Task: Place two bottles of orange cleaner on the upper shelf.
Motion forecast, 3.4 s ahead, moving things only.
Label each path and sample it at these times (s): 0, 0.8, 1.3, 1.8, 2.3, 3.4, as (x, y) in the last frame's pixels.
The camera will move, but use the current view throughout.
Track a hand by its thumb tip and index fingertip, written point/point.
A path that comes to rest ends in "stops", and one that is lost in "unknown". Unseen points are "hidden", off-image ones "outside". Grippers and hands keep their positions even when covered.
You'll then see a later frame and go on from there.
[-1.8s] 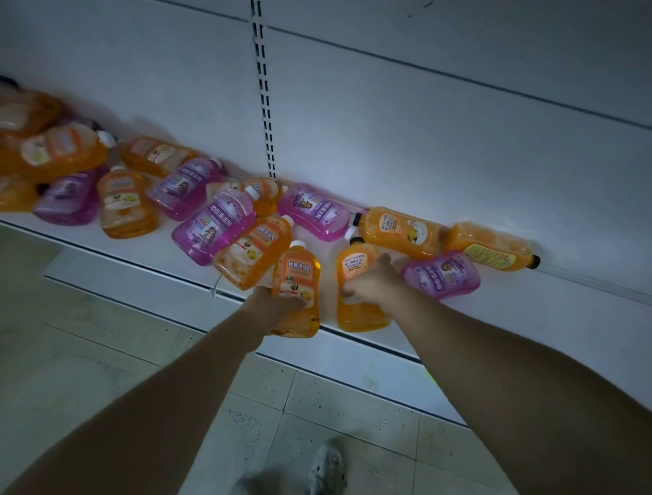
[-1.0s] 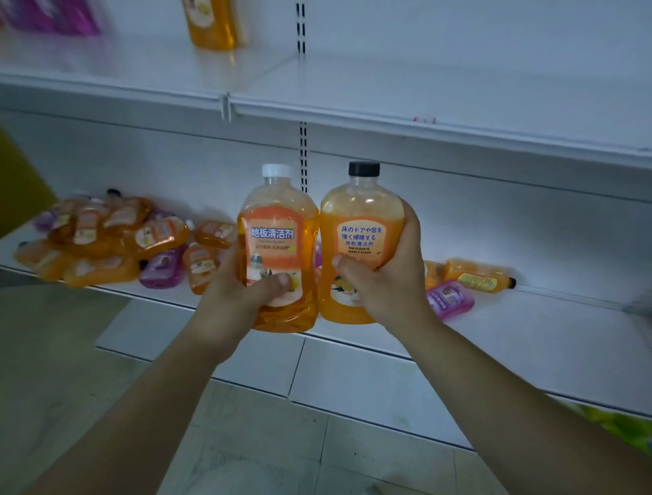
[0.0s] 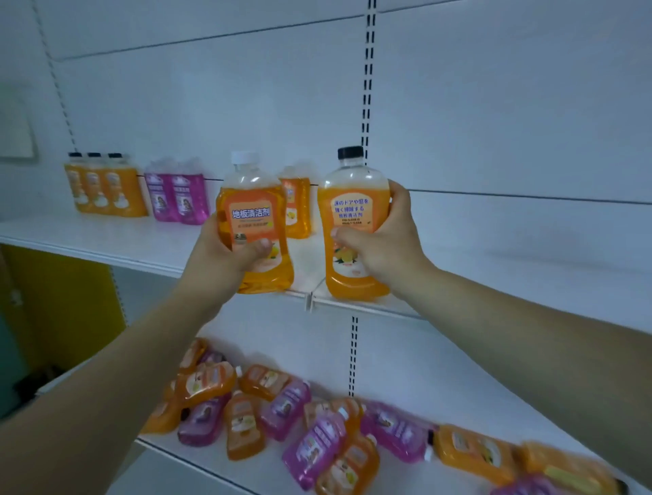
orange cleaner bottle with white cap: (254, 227) (219, 213) (239, 207) (254, 202) (263, 200) (265, 203)
orange cleaner bottle with black cap: (354, 229) (292, 217) (288, 218) (284, 218) (284, 217) (169, 206)
left hand: (272, 239)/(254, 213) (229, 221)/(227, 205) (245, 217)/(231, 191) (260, 217)/(246, 193) (267, 213)/(255, 191) (129, 239)/(134, 233)
right hand: (335, 233)/(374, 182) (274, 221)/(310, 193) (279, 226)/(306, 199) (280, 228)/(304, 201) (283, 228)/(305, 203) (149, 214)/(183, 163)

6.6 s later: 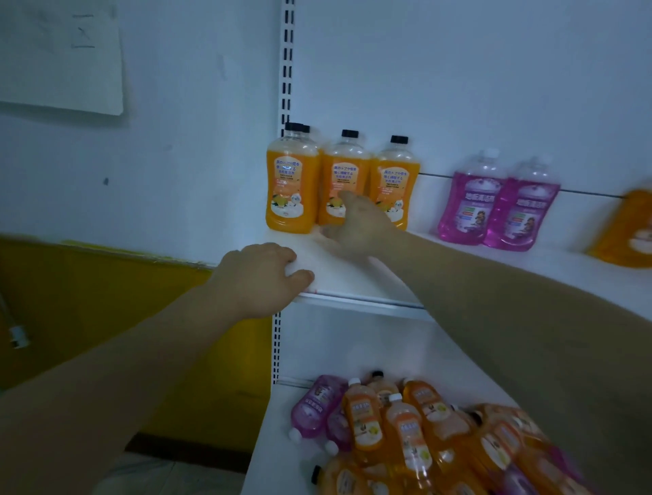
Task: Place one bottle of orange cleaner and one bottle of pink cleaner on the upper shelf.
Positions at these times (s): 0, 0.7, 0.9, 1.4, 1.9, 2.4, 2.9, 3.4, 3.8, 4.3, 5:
left hand: (315, 268)/(297, 250) outside outside outside outside outside outside outside outside outside outside
right hand: (322, 234)/(339, 202) outside outside outside outside outside outside outside outside outside outside

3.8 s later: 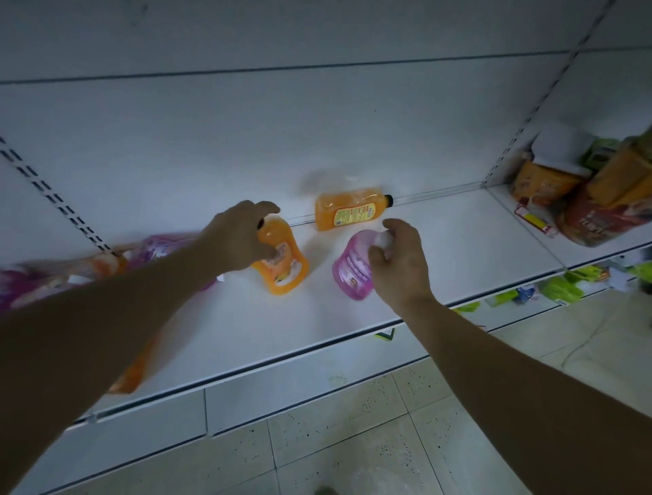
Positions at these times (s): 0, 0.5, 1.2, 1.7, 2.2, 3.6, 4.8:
orange cleaner bottle with black cap: (279, 256) (257, 296) hidden hidden hidden hidden hidden
pink cleaner bottle: (359, 264) (353, 293) hidden hidden hidden hidden hidden
left hand: (276, 251)/(277, 205) (266, 292)/(242, 269) unknown
right hand: (376, 242)/(382, 220) (346, 277)/(381, 251) unknown

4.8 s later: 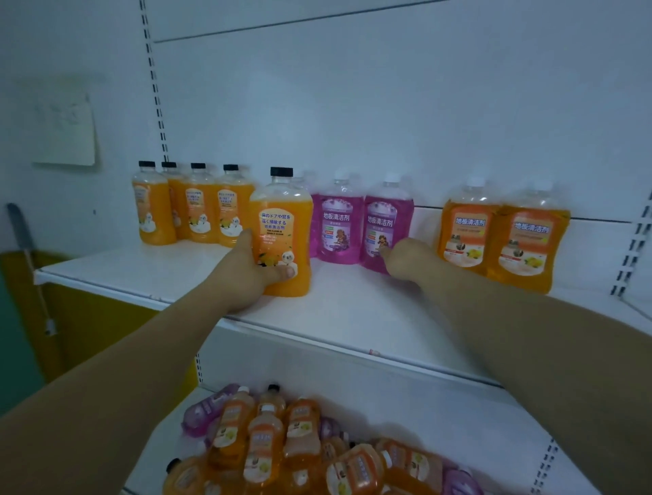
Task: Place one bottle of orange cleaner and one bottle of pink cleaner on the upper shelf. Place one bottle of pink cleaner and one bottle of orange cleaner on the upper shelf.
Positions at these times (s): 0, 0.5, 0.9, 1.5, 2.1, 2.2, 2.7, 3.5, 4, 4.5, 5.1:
orange cleaner bottle with black cap: (281, 237) (273, 234) (189, 226) (166, 216) (175, 212) (177, 212) (179, 211) stops
left hand: (297, 262)/(268, 227) (283, 259)/(257, 225) (202, 250)/(168, 209) (173, 234)/(144, 181) (188, 231)/(150, 186) (191, 229)/(153, 185) (191, 241)/(154, 194) (177, 251)/(173, 226) (182, 375)/(220, 329) outside outside
right hand: (379, 252)/(389, 256) (341, 276)/(372, 255) (215, 296)/(252, 278) (168, 282)/(212, 265) (169, 282)/(212, 266) (170, 281)/(212, 265) (170, 282)/(213, 267) (189, 275)/(221, 275) (269, 335)/(316, 314) outside outside

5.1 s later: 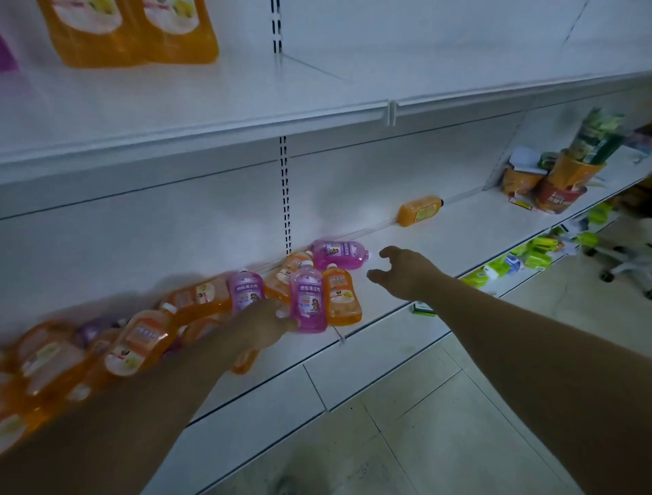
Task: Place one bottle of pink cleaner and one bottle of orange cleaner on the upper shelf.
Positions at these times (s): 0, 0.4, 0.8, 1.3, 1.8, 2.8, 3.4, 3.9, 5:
pink cleaner bottle: (308, 298) (308, 298) (310, 296) (324, 324) (346, 294) outside outside outside outside
orange cleaner bottle with white cap: (341, 296) (341, 296) (340, 293) (360, 306) (402, 251) outside outside outside outside
left hand: (297, 319)/(288, 319) (307, 305)/(291, 298) (316, 305)/(289, 300) (347, 329)/(328, 330) (353, 297)/(339, 284) outside (129, 0)/outside (139, 53)/outside outside
right hand: (366, 269)/(380, 252) (358, 261)/(358, 251) (340, 290)/(345, 294) (356, 322)/(352, 305) (395, 247)/(395, 214) outside outside outside (68, 75)/(125, 75)

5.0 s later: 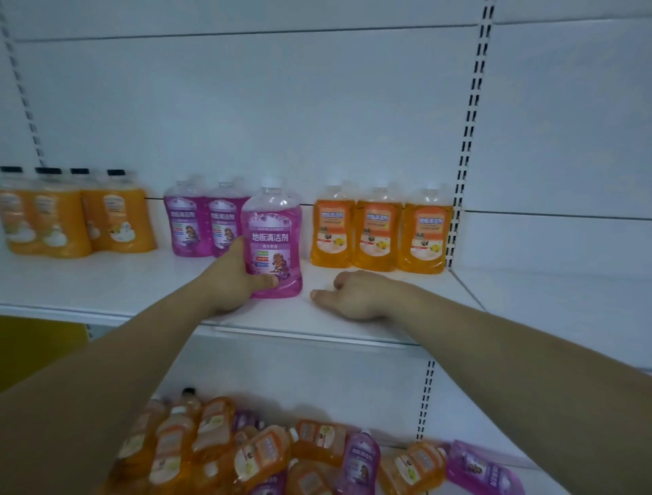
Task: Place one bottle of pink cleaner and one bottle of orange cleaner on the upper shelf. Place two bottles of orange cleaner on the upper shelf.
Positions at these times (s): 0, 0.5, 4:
pink cleaner bottle: (272, 242) (150, 233) hidden
left hand: (280, 280)/(263, 240) (152, 265)/(143, 228) unknown
right hand: (309, 290)/(336, 282) (165, 288)/(212, 273) unknown

